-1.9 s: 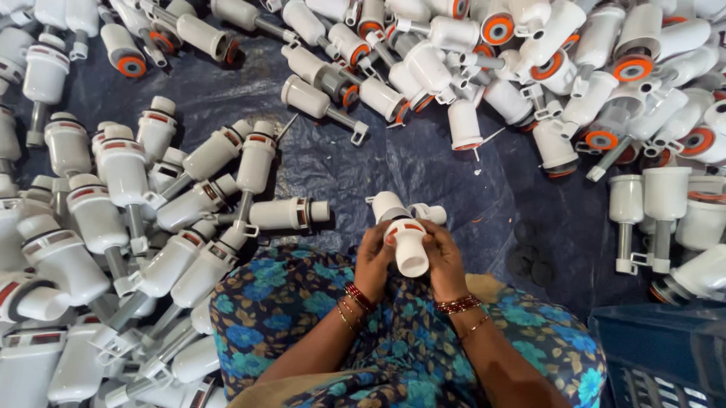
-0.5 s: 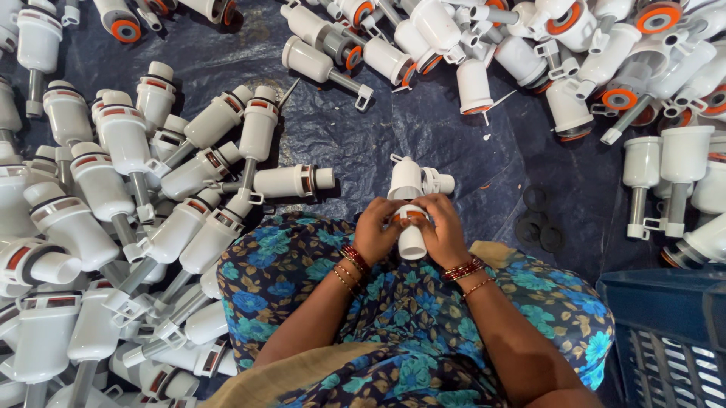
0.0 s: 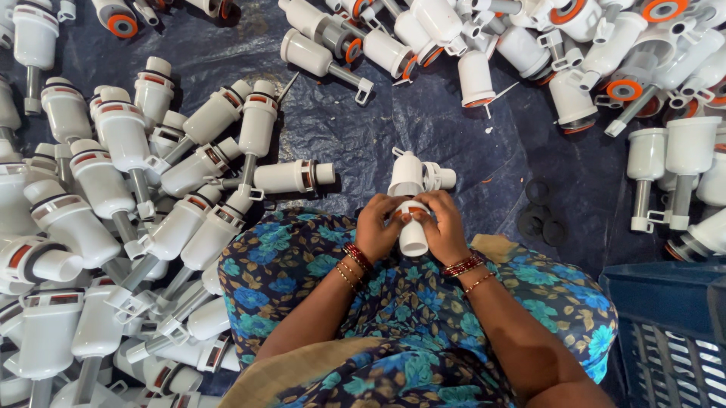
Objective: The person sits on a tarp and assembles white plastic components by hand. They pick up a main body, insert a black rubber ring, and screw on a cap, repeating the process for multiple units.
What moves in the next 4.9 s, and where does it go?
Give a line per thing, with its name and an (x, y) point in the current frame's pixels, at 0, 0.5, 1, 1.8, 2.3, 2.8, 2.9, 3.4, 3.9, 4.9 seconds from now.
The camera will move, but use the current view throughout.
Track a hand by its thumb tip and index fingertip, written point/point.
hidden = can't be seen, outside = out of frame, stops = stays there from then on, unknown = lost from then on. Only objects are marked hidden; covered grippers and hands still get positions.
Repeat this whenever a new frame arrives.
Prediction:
white valve body with grey stem: (406, 176) (404, 177) (402, 183) (402, 181) (391, 200) (392, 180) (390, 178) (387, 174) (393, 179) (432, 195)
white slotted threaded cap: (413, 228) (402, 230) (401, 241) (397, 237) (386, 264) (386, 231) (384, 226) (380, 217) (394, 224) (371, 210)
left hand: (408, 215)/(406, 199) (401, 218)/(397, 202) (402, 224)/(400, 212) (401, 224)/(398, 209) (392, 250)/(389, 237) (375, 215)/(377, 208) (370, 209)/(375, 204) (363, 207)/(368, 203) (385, 219)/(382, 204) (337, 212)/(381, 180)
right hand: (412, 212)/(415, 200) (404, 219)/(411, 202) (400, 228)/(406, 214) (398, 227)/(405, 210) (388, 253)/(394, 236) (397, 221)/(401, 210) (398, 220)/(400, 210) (394, 223)/(395, 215) (405, 214)/(408, 206) (424, 235)/(444, 165)

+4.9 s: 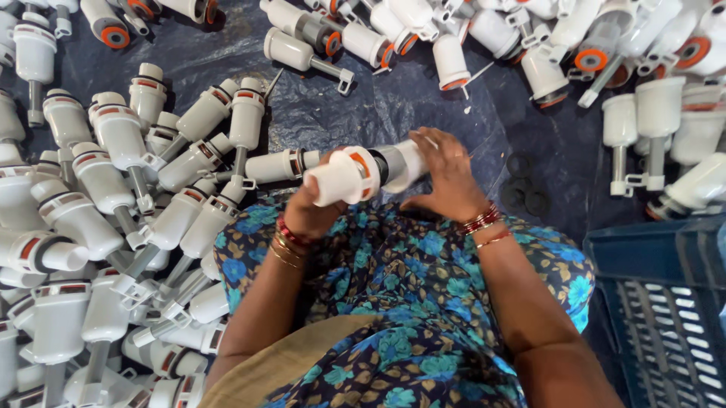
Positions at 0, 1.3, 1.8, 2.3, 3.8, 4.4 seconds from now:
white valve body with grey stem: (403, 162) (398, 181) (389, 178) (405, 184) (401, 234) (392, 186)
white slotted threaded cap: (344, 178) (353, 156) (350, 150) (369, 157) (375, 188) (367, 158)
left hand: (308, 178)/(353, 151) (367, 152)/(369, 133) (365, 143)/(367, 136) (387, 167)/(386, 145) (395, 206)/(393, 176) (390, 154)/(374, 138)
right hand: (401, 204)/(414, 134) (380, 201)/(390, 149) (369, 208)/(388, 146) (384, 215)/(386, 157) (386, 247)/(360, 181) (375, 214)/(381, 153)

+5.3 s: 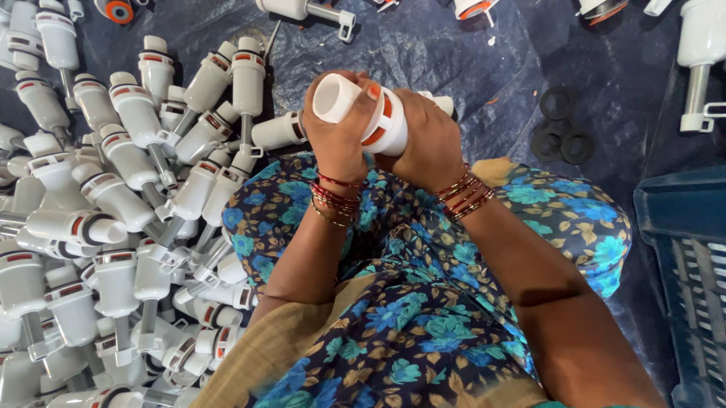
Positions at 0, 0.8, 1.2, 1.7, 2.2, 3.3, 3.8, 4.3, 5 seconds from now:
white valve body with grey stem: (392, 128) (401, 121) (401, 120) (402, 132) (396, 157) (406, 138) (401, 133) (408, 131) (404, 138)
white slotted threaded cap: (351, 108) (357, 109) (357, 107) (362, 119) (367, 127) (361, 116) (356, 115) (378, 120) (407, 122)
black rubber ring: (557, 103) (557, 103) (557, 103) (557, 103) (557, 103) (557, 103) (557, 103) (557, 103) (487, 97)
left hand: (370, 95)/(350, 80) (373, 93)/(350, 81) (374, 99)/(350, 78) (390, 112)/(369, 90) (394, 140)/(384, 98) (383, 116)/(367, 86) (380, 113)/(360, 89) (410, 117)/(388, 98) (422, 136)/(403, 104)
right hand: (374, 150)/(392, 93) (370, 142)/(402, 85) (376, 142)/(403, 84) (373, 153)/(401, 94) (379, 196)/(371, 121) (388, 179)/(392, 97) (376, 156)/(399, 96) (418, 148)/(424, 79) (547, 76)/(560, 57)

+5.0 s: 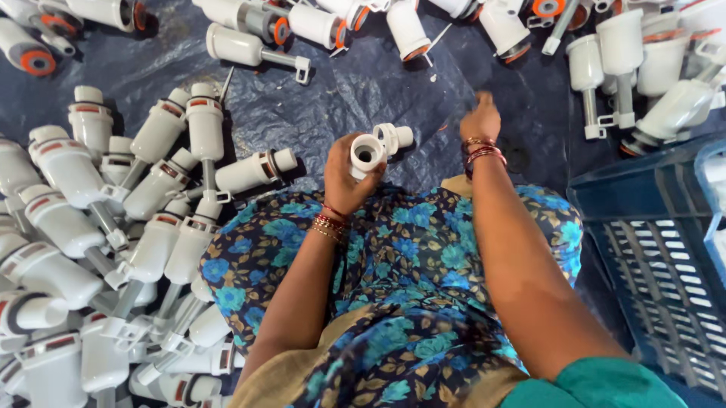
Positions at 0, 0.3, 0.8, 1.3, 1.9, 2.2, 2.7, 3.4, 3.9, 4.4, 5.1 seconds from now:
white valve body with grey stem: (365, 168) (366, 165) (374, 162) (370, 157) (372, 155) (366, 159) (364, 159) outside hidden hidden (45, 350)
white slotted threaded cap: (366, 153) (362, 147) (372, 150) (369, 144) (374, 131) (368, 139) (363, 133) (55, 271) hidden hidden (91, 300)
white valve body with grey stem: (235, 45) (235, 45) (235, 45) (235, 45) (235, 45) (235, 45) (235, 45) (235, 45) (225, 46) (262, 64) (389, 141)
white slotted threaded cap: (392, 138) (392, 138) (392, 138) (392, 138) (392, 138) (392, 138) (392, 138) (392, 138) (383, 135) (386, 138) (372, 138)
black rubber ring: (428, 127) (400, 128) (356, 161) (351, 154) (365, 147) (361, 153) (361, 149) hidden hidden hidden (86, 305)
left hand: (381, 164)/(361, 138) (345, 154)/(354, 136) (350, 155)/(353, 135) (354, 155)/(348, 130) (354, 152)/(349, 126) (363, 163)/(340, 129) (361, 155)/(346, 126) (169, 165)/(76, 168) (315, 75)/(310, 42) (270, 92)/(247, 82) (331, 160)/(337, 145)
right hand: (471, 108)/(479, 92) (405, 127)/(400, 105) (380, 146)/(365, 134) (367, 159)/(361, 126) (368, 155)/(368, 126) (383, 154)/(365, 129) (376, 153)/(374, 132) (390, 141)/(396, 116) (376, 147)/(379, 121) (378, 142)/(383, 121) (424, 134)/(440, 76)

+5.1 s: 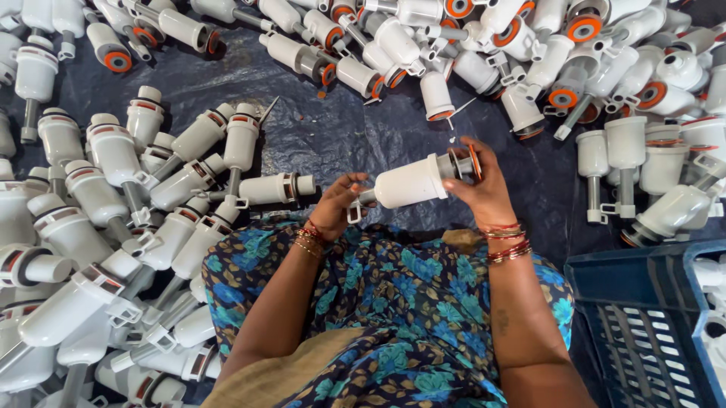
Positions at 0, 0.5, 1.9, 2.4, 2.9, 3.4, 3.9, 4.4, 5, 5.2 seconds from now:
white valve body with grey stem: (411, 182) (384, 196) (344, 175) (344, 170) (345, 169) (349, 170) (354, 171) (355, 171) (361, 167) (362, 168)
white slotted threaded cap: (398, 174) (388, 175) (411, 184) (373, 194) (369, 199) (373, 200) (373, 210) (370, 216) (369, 204) (372, 215)
left hand: (356, 188)/(363, 177) (369, 199)/(363, 189) (349, 186)/(350, 176) (356, 184)/(367, 178) (353, 182)/(367, 179) (360, 194)/(364, 183) (364, 200)/(364, 187) (365, 204)/(365, 192) (360, 196)/(358, 183) (369, 206)/(366, 191)
right hand: (445, 181)/(466, 137) (377, 211)/(387, 172) (427, 173)/(409, 170) (387, 186)/(382, 175) (381, 192)/(376, 180) (383, 188)/(381, 182) (375, 197)/(378, 187) (375, 203)/(376, 191) (378, 197)/(383, 185) (374, 206)/(380, 190)

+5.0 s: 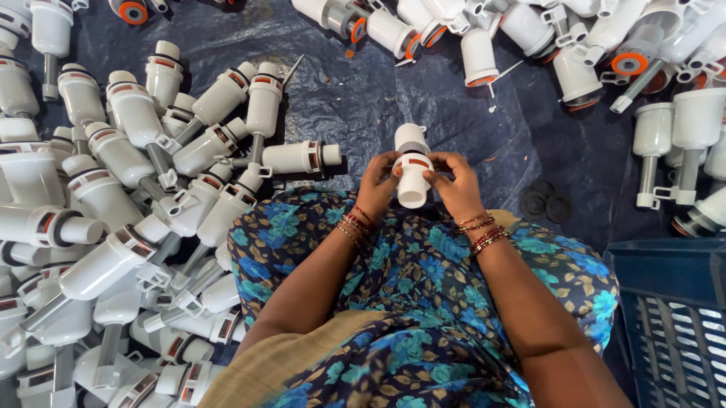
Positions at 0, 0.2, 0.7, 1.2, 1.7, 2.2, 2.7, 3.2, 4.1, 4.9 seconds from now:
white valve body with grey stem: (411, 141) (411, 143) (407, 147) (408, 142) (411, 139) (437, 158) (423, 178) (418, 181) (428, 206) (429, 189)
white slotted threaded cap: (413, 180) (415, 192) (410, 203) (414, 187) (409, 171) (378, 152) (379, 162) (376, 163) (397, 176) (415, 150)
left hand: (403, 171)/(401, 156) (413, 182)/(410, 165) (407, 190)/(407, 176) (404, 175)/(400, 163) (421, 193)/(395, 153) (348, 142)/(383, 131) (389, 156)/(390, 145) (388, 157)/(390, 147) (410, 180)/(409, 164) (432, 158)/(423, 134)
right hand: (424, 174)/(429, 160) (419, 183)/(425, 165) (408, 192)/(416, 176) (423, 173)/(425, 164) (426, 176)/(428, 162) (428, 200)/(452, 139) (419, 200)/(428, 159) (414, 204)/(425, 160) (416, 238)/(410, 186) (414, 222)/(419, 166)

